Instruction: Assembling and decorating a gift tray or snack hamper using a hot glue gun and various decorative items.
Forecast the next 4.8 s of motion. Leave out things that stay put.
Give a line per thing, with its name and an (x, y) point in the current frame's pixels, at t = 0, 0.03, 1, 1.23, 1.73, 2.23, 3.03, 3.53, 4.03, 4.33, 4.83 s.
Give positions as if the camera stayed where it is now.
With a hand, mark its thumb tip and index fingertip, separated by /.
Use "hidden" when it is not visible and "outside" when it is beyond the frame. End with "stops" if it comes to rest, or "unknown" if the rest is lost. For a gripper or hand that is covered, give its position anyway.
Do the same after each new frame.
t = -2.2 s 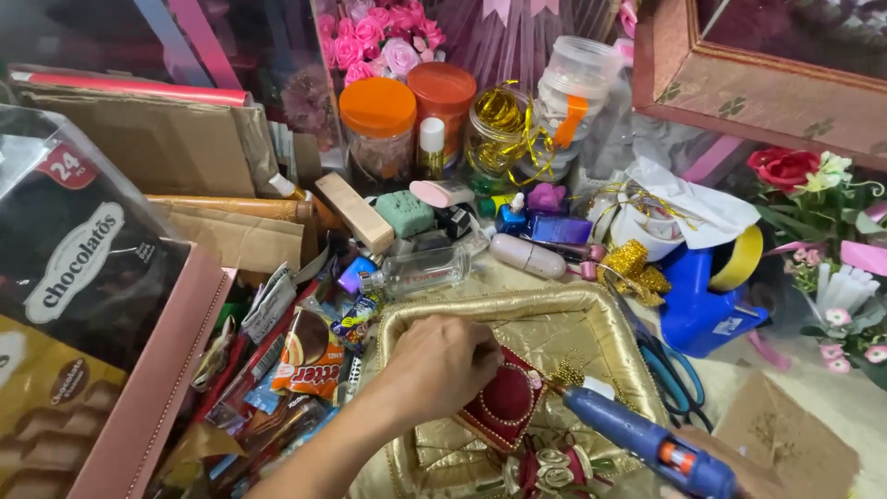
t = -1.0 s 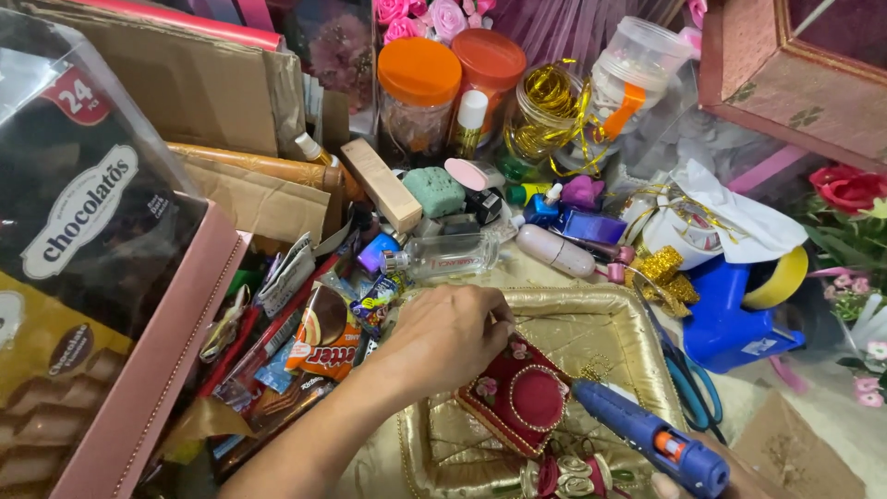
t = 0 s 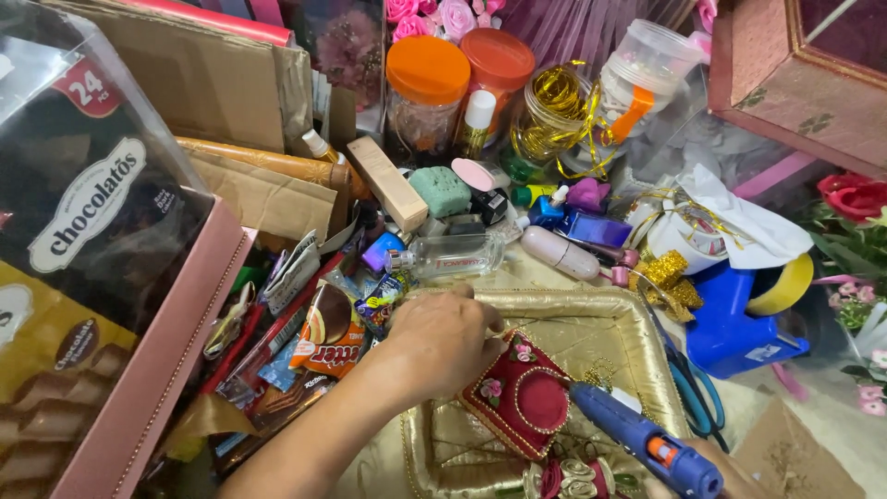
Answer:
blue hot glue gun: (646, 441) (646, 440) (634, 432) (631, 430) (634, 435) outside (865, 486) stops
left hand: (507, 337)/(501, 329) (506, 337)/(501, 333) (499, 334)/(489, 352) (500, 335)/(487, 354) (502, 335)/(499, 346) (498, 343)/(494, 339) (486, 343)/(489, 329) (485, 344)/(483, 322) (464, 329)/(450, 309) (455, 327)/(442, 311) (455, 328)/(438, 309)
right hand: (662, 478)/(657, 477) (662, 478)/(657, 477) (635, 459)/(640, 461) (646, 449)/(638, 442) (633, 464)/(637, 438) outside (681, 429)/(670, 400) (731, 437)/(714, 411) (672, 444)/(663, 414) (683, 462)/(670, 430) (682, 374)/(670, 370)

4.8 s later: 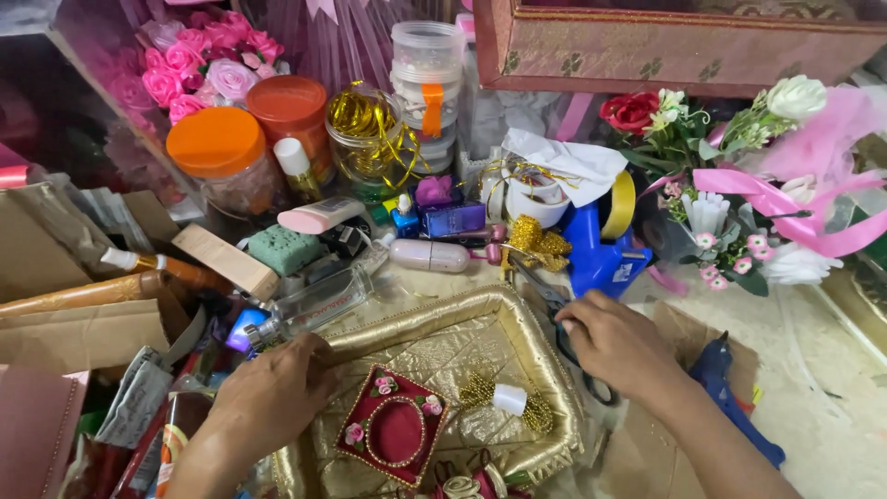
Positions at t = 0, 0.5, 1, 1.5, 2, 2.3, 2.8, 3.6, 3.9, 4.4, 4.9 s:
thin green floral stem: hidden hidden hidden (515, 357) (504, 332) (489, 315) (478, 395) (497, 388) (494, 377) (482, 396) (486, 401)
left hand: (336, 377)/(319, 363) (338, 374)/(326, 361) (360, 389)/(352, 367) (384, 476)/(377, 383) (397, 477)/(382, 385) (397, 487)/(377, 382) (401, 467)/(386, 391) (396, 443)/(389, 403) (379, 397)/(384, 386) (378, 387)/(394, 364) (384, 391)/(399, 352)
right hand: (566, 324)/(561, 323) (562, 329)/(573, 328) (578, 285)/(576, 290) (508, 354)/(511, 348) (467, 348)/(457, 358) (451, 346)/(441, 356) (429, 403)/(424, 411) (442, 395)/(436, 411) (444, 384)/(439, 401) (435, 404)/(432, 415) (434, 406)/(431, 419)

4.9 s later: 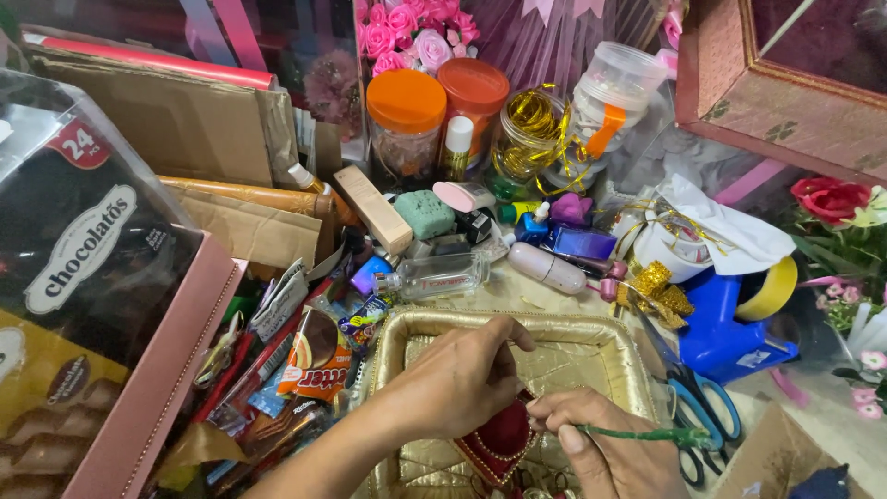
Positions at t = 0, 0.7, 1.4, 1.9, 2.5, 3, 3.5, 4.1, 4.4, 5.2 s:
thin green floral stem: (621, 434) (633, 430) (625, 423) (599, 455) (671, 388) (602, 336) (610, 333) (599, 333) (597, 330) (639, 349)
right hand: (570, 418)/(545, 428) (579, 412)/(554, 425) (582, 413)/(558, 420) (548, 433)/(534, 431) (618, 398)/(604, 393) (592, 341)/(583, 338) (599, 340)/(589, 337) (591, 338)/(582, 336) (588, 336)/(580, 333) (611, 358)/(600, 352)

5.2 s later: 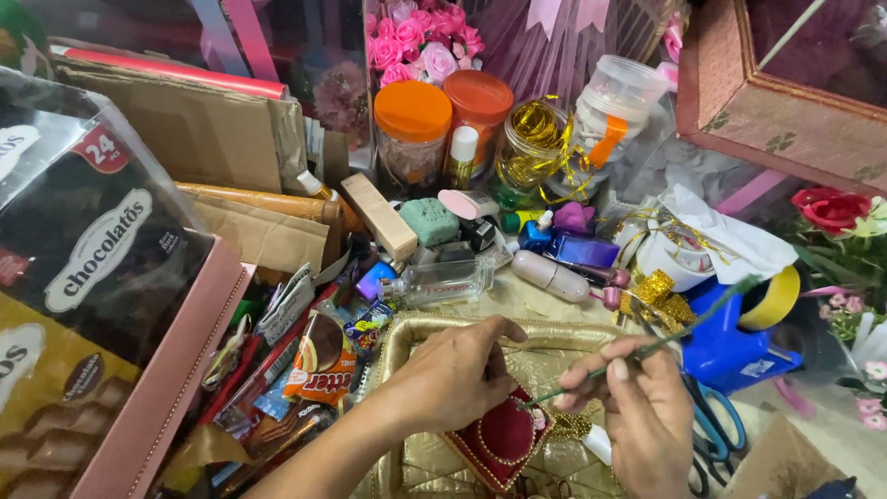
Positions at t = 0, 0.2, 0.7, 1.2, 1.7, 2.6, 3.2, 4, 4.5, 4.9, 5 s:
thin green floral stem: (640, 353) (648, 386) (615, 440) (614, 429) (607, 427) (683, 407) (563, 398) (534, 402) stops
left hand: (502, 383)/(519, 342) (511, 384)/(519, 339) (506, 386)/(520, 342) (504, 384)/(521, 342) (499, 368)/(515, 333) (521, 381)/(535, 357) (520, 475)/(506, 378) (522, 464)/(507, 386) (520, 471)/(508, 387) stops
right hand: (613, 362)/(602, 356) (598, 392)/(587, 385) (584, 412)/(564, 407) (580, 406)/(561, 404) (573, 409)/(552, 406) (632, 391)/(602, 389) (565, 423)/(542, 398) (540, 437)/(524, 396) (537, 440)/(520, 392) stops

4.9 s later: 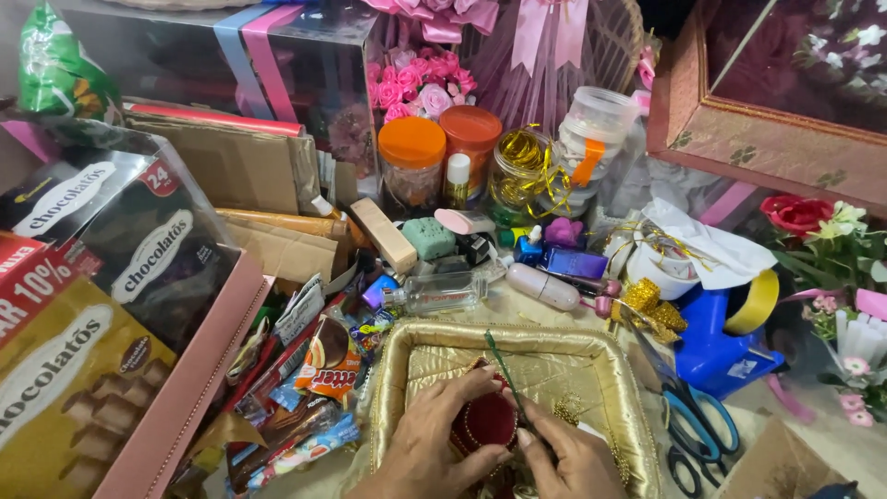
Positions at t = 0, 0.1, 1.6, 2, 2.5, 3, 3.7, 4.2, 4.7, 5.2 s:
thin green floral stem: (518, 399) (518, 400) (519, 403) (522, 405) (507, 421) (479, 458) (511, 418) (508, 403) stops
left hand: (505, 451)/(493, 377) (506, 453)/(494, 378) (500, 454)/(484, 373) (500, 454)/(485, 376) (496, 453)/(484, 384) (498, 449)/(484, 383) (494, 449)/(476, 375) stops
right hand: (521, 430)/(505, 387) (520, 432)/(506, 386) (531, 443)/(521, 401) (533, 442)/(524, 398) (540, 460)/(519, 412) (527, 490)/(502, 443) (546, 446)/(517, 415) (532, 432)/(517, 389) (514, 431)/(503, 389) (512, 433)/(499, 388)

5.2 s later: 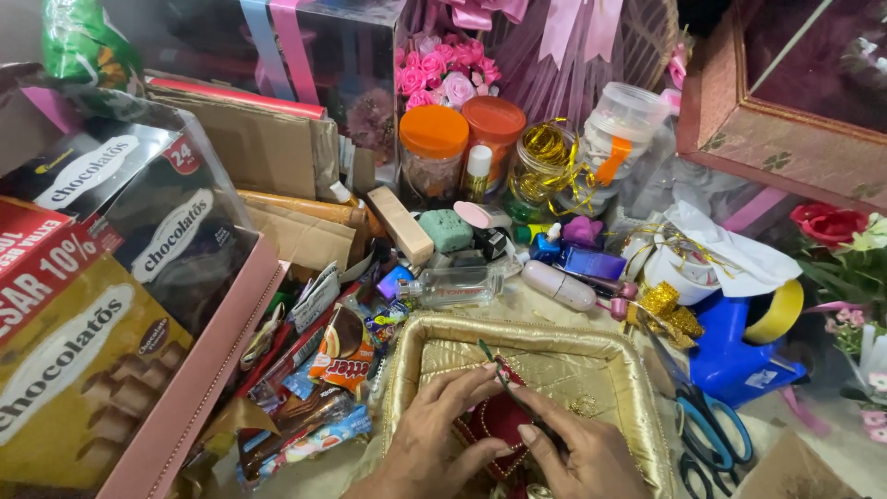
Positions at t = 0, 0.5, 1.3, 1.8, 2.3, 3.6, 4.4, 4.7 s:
thin green floral stem: (517, 398) (653, 375) (691, 356) hidden hidden hidden hidden hidden
gold satin gift tray: (524, 420) (524, 420) (524, 420) (524, 420) (528, 418) (554, 400) (555, 409) (555, 410)
left hand: (507, 442)/(491, 369) (487, 415)/(481, 353) (511, 456)/(497, 373) (479, 474)/(472, 408) (446, 458)/(435, 485) (464, 449)/(463, 435) (483, 467)/(478, 448) (482, 436)/(475, 384)
right hand: (524, 430)/(511, 385) (631, 398)/(627, 353) (684, 384)/(682, 349) (622, 350)/(632, 313) (553, 343)/(549, 346) (590, 333)/(568, 303) (587, 333)/(554, 304) (575, 353)/(562, 312)

